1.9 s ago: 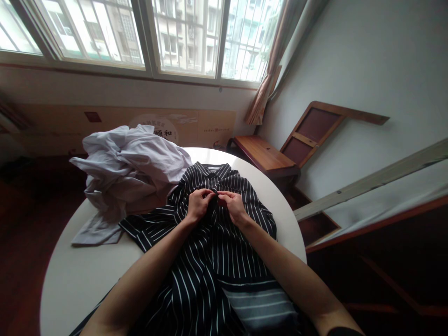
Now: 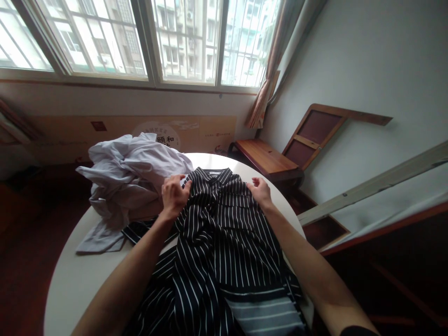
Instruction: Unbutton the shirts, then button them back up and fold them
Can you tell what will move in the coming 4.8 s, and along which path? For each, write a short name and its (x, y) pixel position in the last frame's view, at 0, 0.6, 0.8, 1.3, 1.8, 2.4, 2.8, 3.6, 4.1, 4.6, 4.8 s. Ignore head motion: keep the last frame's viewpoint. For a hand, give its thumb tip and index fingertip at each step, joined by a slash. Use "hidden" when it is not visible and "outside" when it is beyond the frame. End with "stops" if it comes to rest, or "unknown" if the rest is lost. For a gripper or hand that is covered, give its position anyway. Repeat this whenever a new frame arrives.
black shirt with white stripes: (214, 246) (214, 233) (213, 235) (209, 233) (211, 244) stops
left hand: (193, 185)/(189, 181) (175, 147)/(172, 145) (181, 157)/(182, 152) (193, 271)/(190, 274) (178, 285)/(168, 286) (197, 213)/(192, 215) (210, 205)/(209, 204) (213, 197)/(213, 197) stops
right hand: (242, 186)/(246, 182) (246, 158)/(248, 155) (233, 168)/(236, 162) (248, 279)/(243, 266) outside/(217, 321) (204, 203)/(210, 200) (215, 199)/(213, 201) (219, 196)/(220, 191) (217, 196)/(217, 193) stops

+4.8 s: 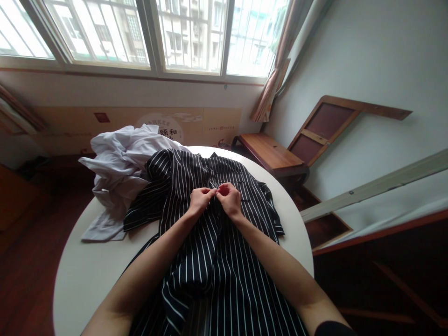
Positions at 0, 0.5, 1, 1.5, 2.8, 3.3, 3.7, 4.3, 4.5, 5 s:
left hand: (215, 190)/(215, 193) (213, 190)/(214, 193) (214, 224)/(214, 209) (204, 227)/(199, 215) (218, 208)/(222, 205) (220, 208)/(220, 206) (219, 207)/(218, 206) (219, 207)/(219, 205) (218, 207)/(219, 205) (208, 201)/(208, 198)
right hand: (217, 192)/(218, 189) (216, 193)/(223, 190) (225, 213)/(225, 199) (228, 206)/(229, 196) (224, 207)/(225, 208) (223, 208)/(222, 208) (222, 210)/(222, 209) (222, 211)/(222, 214) (221, 209)/(221, 212) (234, 198)/(235, 196)

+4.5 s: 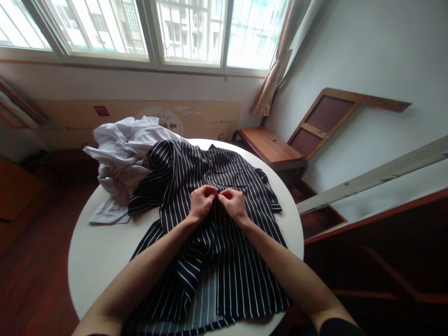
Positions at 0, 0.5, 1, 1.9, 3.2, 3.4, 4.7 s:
black shirt with white stripes: (213, 220) (213, 221) (213, 210) (209, 194) (210, 201) stops
left hand: (216, 193)/(217, 192) (207, 188)/(207, 185) (171, 144)/(170, 145) (190, 246)/(192, 241) (216, 222)/(208, 220) (217, 207)/(215, 205) (218, 198)/(217, 200)
right hand: (219, 196)/(219, 198) (231, 185)/(233, 184) (251, 164)/(251, 164) (226, 263)/(220, 241) (223, 199)/(222, 200) (222, 199)/(223, 200) (220, 198)/(217, 196)

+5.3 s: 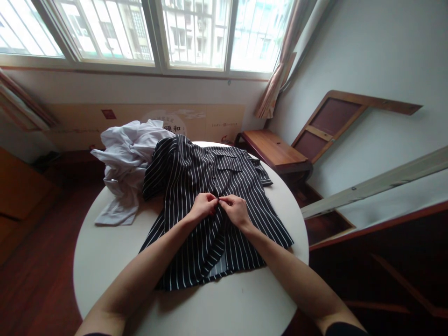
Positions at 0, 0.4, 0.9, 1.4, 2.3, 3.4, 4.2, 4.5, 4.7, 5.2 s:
left hand: (218, 201)/(218, 203) (219, 201)/(219, 202) (217, 197)/(217, 200) (219, 199)/(219, 202) (218, 195)/(218, 198) (222, 196)/(218, 195) (218, 195)/(216, 195) (219, 195)/(217, 195) (217, 194)/(216, 193) (220, 268)/(212, 254)
right hand: (221, 200)/(217, 199) (218, 201)/(219, 198) (224, 197)/(225, 195) (222, 199)/(221, 196) (219, 205)/(211, 203) (221, 199)/(219, 195) (222, 197)/(220, 198) (223, 198)/(220, 201) (221, 198)/(219, 200) (228, 256)/(230, 244)

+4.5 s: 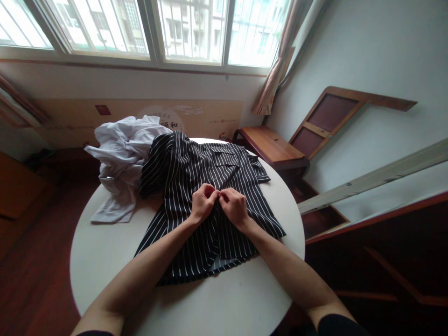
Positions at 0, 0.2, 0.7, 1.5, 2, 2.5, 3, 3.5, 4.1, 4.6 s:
black shirt with white stripes: (212, 198) (212, 198) (210, 200) (210, 204) (208, 192) stops
left hand: (217, 191)/(215, 192) (215, 191)/(214, 190) (218, 263)/(210, 249) (221, 245)/(213, 240) (209, 209)/(204, 209) (215, 264)/(216, 246) (214, 214)/(211, 214) (212, 203)/(210, 200) (219, 208)/(216, 202) (217, 204)/(214, 201)
right hand: (221, 195)/(218, 198) (219, 194)/(217, 197) (226, 251)/(228, 240) (240, 246)/(245, 247) (228, 202)/(229, 203) (227, 230)/(230, 224) (223, 216)/(224, 215) (229, 211)/(223, 206) (227, 204)/(229, 196) (227, 204)/(230, 196)

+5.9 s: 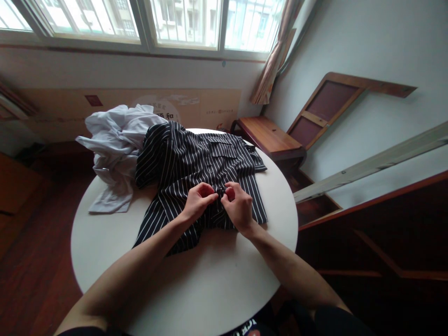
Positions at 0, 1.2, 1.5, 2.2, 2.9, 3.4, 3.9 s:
right hand: (226, 194)/(225, 186) (222, 194)/(221, 187) (217, 196)/(220, 188) (219, 198)/(218, 193) (218, 197)/(216, 198) (220, 197)/(216, 200) (217, 194)/(219, 196)

